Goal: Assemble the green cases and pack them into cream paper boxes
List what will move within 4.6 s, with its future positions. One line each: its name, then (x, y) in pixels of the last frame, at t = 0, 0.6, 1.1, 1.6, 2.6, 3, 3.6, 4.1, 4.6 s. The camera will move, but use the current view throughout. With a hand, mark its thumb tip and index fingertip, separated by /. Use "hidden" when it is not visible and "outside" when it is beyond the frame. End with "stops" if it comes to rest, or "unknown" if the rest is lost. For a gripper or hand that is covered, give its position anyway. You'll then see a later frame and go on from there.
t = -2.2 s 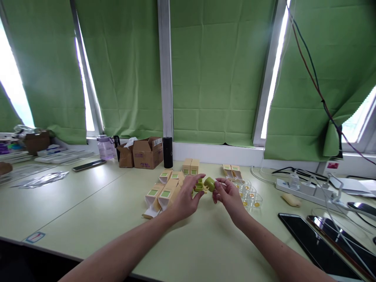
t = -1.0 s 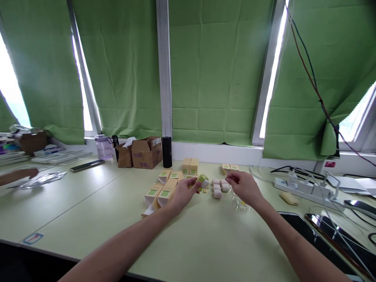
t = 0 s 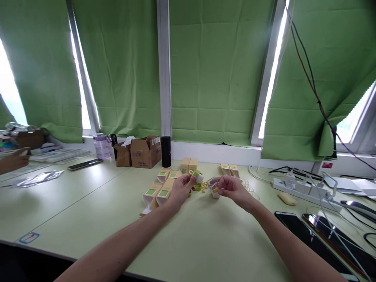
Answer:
green case with gold ring: (197, 176) (196, 176) (196, 176) (197, 176) (202, 182) (202, 182) (203, 184) stops
clear plastic case shell: (214, 187) (211, 188) (210, 188) (207, 192) stops
left hand: (197, 176)/(197, 181) (195, 175)/(196, 181) (195, 175)/(195, 182) (197, 175)/(196, 181) (204, 184)/(203, 183) (203, 183)/(202, 182) (205, 186)/(202, 183) stops
right hand: (216, 192)/(223, 190) (216, 188)/(212, 182) (215, 189)/(214, 180) (209, 201)/(210, 182) (208, 192)/(210, 183) stops

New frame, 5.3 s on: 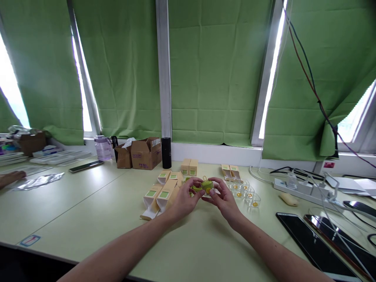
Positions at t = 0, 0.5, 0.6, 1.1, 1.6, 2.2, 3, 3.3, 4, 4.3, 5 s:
green case with gold ring: (207, 186) (209, 184) (211, 184) (208, 185) (206, 188) (204, 190) (207, 207) stops
clear plastic case shell: (209, 191) (213, 189) (214, 189) (211, 190) (211, 190) (210, 192) (206, 215) (208, 218) stops
cream paper box: (226, 170) (226, 170) (226, 170) (226, 170) (226, 170) (226, 170) (225, 168) (221, 167) (204, 165) (198, 172) (198, 175)
left hand: (206, 190)/(203, 184) (200, 183)/(200, 180) (200, 183)/(200, 181) (204, 187)/(201, 181) (208, 197)/(204, 183) (205, 196)/(205, 185) (207, 217)/(211, 207) (208, 220)/(214, 208) (192, 173)/(199, 179) (193, 174)/(197, 178) (203, 188)/(198, 174)
right hand: (210, 190)/(209, 181) (218, 183)/(212, 182) (219, 182)/(214, 184) (214, 187)/(215, 179) (210, 191)/(215, 178) (216, 185)/(217, 179) (221, 177)/(223, 173) unknown

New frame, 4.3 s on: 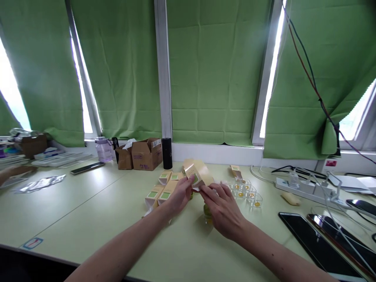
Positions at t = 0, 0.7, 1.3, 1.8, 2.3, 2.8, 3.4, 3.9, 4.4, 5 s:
cream paper box: (199, 173) (199, 176) (211, 175) (206, 196) (207, 196) (206, 174) (206, 176) (204, 179) (206, 179) (208, 180)
left hand: (194, 175)/(198, 179) (205, 189)/(199, 175) (204, 189)/(200, 176) (201, 195)/(203, 186) (203, 200)/(201, 193) (200, 186)/(194, 172) (201, 188)/(203, 174) (200, 185)/(201, 176) (202, 186)/(204, 178) (203, 189)/(206, 181)
right hand: (213, 206)/(194, 188) (204, 189)/(207, 175) (214, 186)/(221, 177) (219, 196)/(213, 188) (219, 199)/(213, 198) (216, 193)/(220, 178) (216, 187)/(210, 177) (212, 191)/(209, 180) (212, 191)/(211, 180) (214, 190)/(213, 182)

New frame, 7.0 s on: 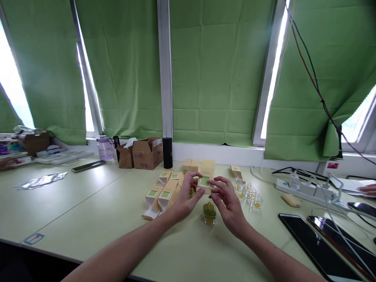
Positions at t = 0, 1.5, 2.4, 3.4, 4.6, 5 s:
green case with gold ring: (209, 209) (209, 209) (209, 209) (211, 207) (215, 201) (215, 200)
clear plastic case shell: (209, 219) (209, 219) (209, 219) (210, 216) (214, 210) (215, 209)
cream paper box: (206, 176) (206, 176) (206, 170) (198, 182) (204, 196) (202, 195)
right hand: (213, 193)/(208, 183) (214, 191)/(209, 184) (210, 198)/(208, 179) (212, 215)/(207, 203) (217, 207)/(215, 199) (217, 207)/(215, 196)

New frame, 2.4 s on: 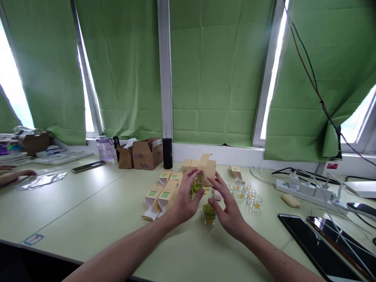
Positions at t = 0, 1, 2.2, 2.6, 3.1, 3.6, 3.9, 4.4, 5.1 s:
green case with gold ring: (209, 210) (211, 207) (215, 201) (215, 201) (217, 193) (214, 184) (214, 184) (211, 190) (207, 196)
clear plastic case shell: (209, 220) (210, 217) (214, 211) (214, 209) (214, 199) (209, 186) (208, 187) (206, 193) (204, 200)
cream paper box: (206, 171) (198, 183) (204, 197) (202, 196) (201, 196) (207, 206) stops
left hand: (202, 189)/(202, 172) (197, 188)/(194, 178) (201, 189)/(204, 188) (196, 189)/(200, 181) (191, 192)/(197, 178) (198, 197)/(207, 184) (198, 197)/(207, 184) (196, 199)/(206, 183) (196, 199)/(206, 184)
right hand: (210, 198)/(208, 179) (212, 215)/(207, 204) (217, 207)/(215, 199) (217, 208)/(214, 197) (220, 199)/(217, 191) (217, 191)/(219, 178) (216, 192)/(216, 180) (212, 196)/(214, 185) (211, 200)/(209, 196)

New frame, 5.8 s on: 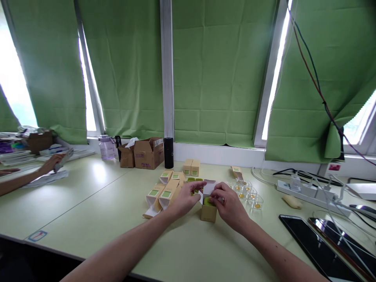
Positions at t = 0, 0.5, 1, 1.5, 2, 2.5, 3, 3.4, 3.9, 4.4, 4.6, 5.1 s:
left hand: (199, 198)/(207, 184) (199, 198)/(208, 185) (199, 195)/(206, 185) (204, 197)/(206, 188) (205, 198)/(205, 189) (204, 198)/(205, 189) (204, 198)/(205, 189) (205, 198)/(205, 189) (204, 199)/(203, 186) (206, 198)/(204, 195) stops
right hand: (213, 197)/(211, 201) (213, 198)/(210, 203) (221, 188)/(215, 190) (221, 189)/(219, 185) (220, 193)/(218, 185) (218, 194)/(217, 186) (214, 196)/(216, 187) (213, 197)/(215, 188) (212, 197)/(214, 189) (213, 197)/(213, 191) (214, 198)/(213, 194) (215, 200)/(215, 199)

